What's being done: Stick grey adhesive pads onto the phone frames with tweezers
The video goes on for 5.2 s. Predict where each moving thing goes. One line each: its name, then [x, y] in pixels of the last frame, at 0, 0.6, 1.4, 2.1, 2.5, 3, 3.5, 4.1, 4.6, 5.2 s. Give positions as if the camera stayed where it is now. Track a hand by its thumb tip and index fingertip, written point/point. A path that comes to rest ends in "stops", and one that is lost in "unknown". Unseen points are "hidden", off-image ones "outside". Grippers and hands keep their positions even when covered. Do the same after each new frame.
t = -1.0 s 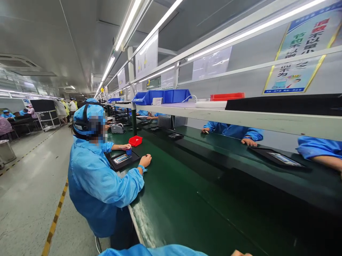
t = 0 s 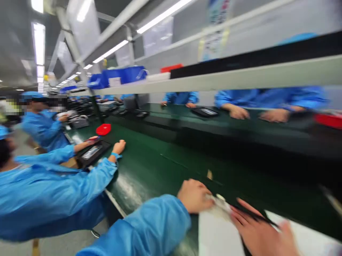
black tweezers: [252, 214] [250, 216] [250, 214] [248, 214] [247, 211] [241, 210] [240, 201] [245, 201] [233, 211] [248, 200]
small grey adhesive pad: [220, 198] [220, 199] [222, 198] [220, 198] [222, 197] [215, 196] [227, 184] [236, 181] [223, 179] [247, 184]
left hand: [215, 205]/[212, 197] [211, 201]/[211, 199] [211, 201]/[211, 199] [211, 202]/[212, 199] [212, 202]/[213, 199] [213, 202]/[213, 197] [210, 201]/[210, 199] [207, 201]/[205, 198] [207, 202]/[207, 200] [210, 202]/[213, 200]
right hand: [270, 212]/[244, 197] [287, 223]/[242, 203] [284, 222]/[244, 203] [277, 218]/[242, 203] [269, 215]/[243, 204] [253, 209]/[242, 203] [250, 211]/[242, 205] [252, 210]/[242, 205] [250, 207]/[238, 213] [244, 210]/[244, 205]

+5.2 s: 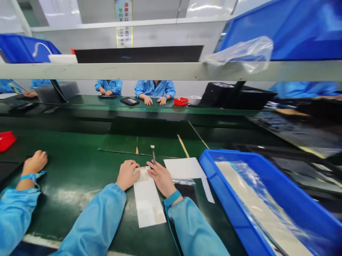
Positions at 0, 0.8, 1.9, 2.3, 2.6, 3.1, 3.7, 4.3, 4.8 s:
black tweezers: [154, 156] [146, 166] [144, 165] [146, 158] [147, 156] [151, 153] [152, 156] [156, 157] [153, 157]
small grey adhesive pad: [152, 146] [133, 168] [130, 161] [134, 151] [140, 144] [148, 140] [153, 143] [161, 145] [158, 145]
right hand: [153, 164]/[153, 161] [155, 161]/[152, 166] [155, 162]/[153, 166] [155, 162]/[153, 163] [154, 163]/[153, 164] [154, 163]/[153, 164] [153, 163]/[152, 165] [153, 165]/[151, 168] [151, 167]/[150, 169]

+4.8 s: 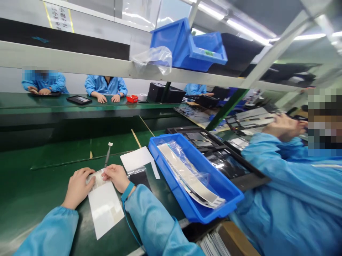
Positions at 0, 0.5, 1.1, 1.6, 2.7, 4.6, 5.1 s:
black tweezers: [107, 157] [105, 157] [104, 154] [104, 156] [93, 167] hidden [102, 157]
small grey adhesive pad: [111, 144] [105, 143] [100, 142] [98, 143] [83, 155] hidden [101, 144]
clear plastic bag of adhesive sheets: [187, 173] [187, 173] [187, 173] hidden hidden [220, 155] [177, 122]
left hand: [94, 176]/[95, 173] [94, 176]/[97, 172] [94, 176]/[97, 171] [95, 175]/[96, 170] [102, 173]/[101, 171] [201, 130]/[202, 132] [174, 77]/[173, 79]
right hand: [105, 169]/[106, 171] [103, 170]/[106, 171] [108, 164]/[109, 167] [104, 165]/[108, 166] [97, 175]/[100, 175] unknown

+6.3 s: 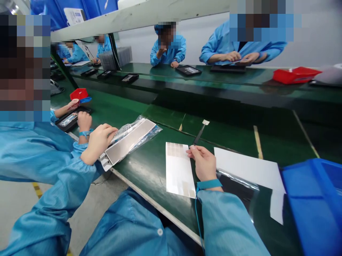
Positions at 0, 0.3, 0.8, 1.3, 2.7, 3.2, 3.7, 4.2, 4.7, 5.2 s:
left hand: [115, 132]/[117, 132] [116, 135]/[118, 135] [111, 143]/[114, 139] [151, 186]/[151, 182] [162, 183]/[162, 179] stops

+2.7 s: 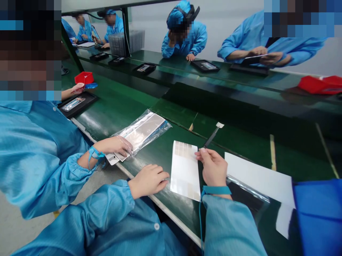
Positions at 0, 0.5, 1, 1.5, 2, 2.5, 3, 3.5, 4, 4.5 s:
left hand: [167, 182]/[167, 177] [167, 182]/[167, 177] [167, 182]/[167, 177] [166, 182]/[167, 177] [166, 182]/[167, 178] [166, 182]/[168, 178] [166, 182]/[168, 179] [166, 182]/[168, 179] [166, 182]/[169, 179] [162, 188]/[167, 185]

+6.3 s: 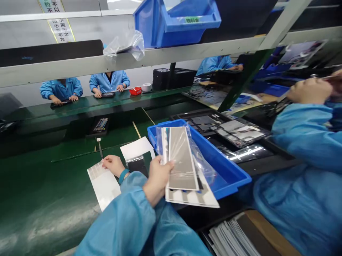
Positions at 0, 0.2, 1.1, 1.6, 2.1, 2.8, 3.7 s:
black tweezers: [101, 151] [103, 150] [104, 148] [105, 148] [103, 144] [109, 155] [99, 197]
clear plastic bag of adhesive sheets: [183, 164] [195, 160] [189, 161] stops
black tray with phone frame: [99, 126] [99, 126] [102, 126] [90, 130] [60, 173] [86, 199] [78, 196]
left hand: [179, 157]/[172, 156] [199, 167]/[192, 160] [93, 132]/[89, 133] [45, 149]/[45, 150] [49, 158]/[44, 161] [94, 165]/[96, 163] [93, 196]/[94, 195]
right hand: [100, 160]/[102, 163] [102, 160]/[104, 163] [104, 157]/[106, 161] [104, 157]/[106, 160] [105, 153]/[107, 157] [111, 166]/[115, 171] [100, 198]/[104, 196]

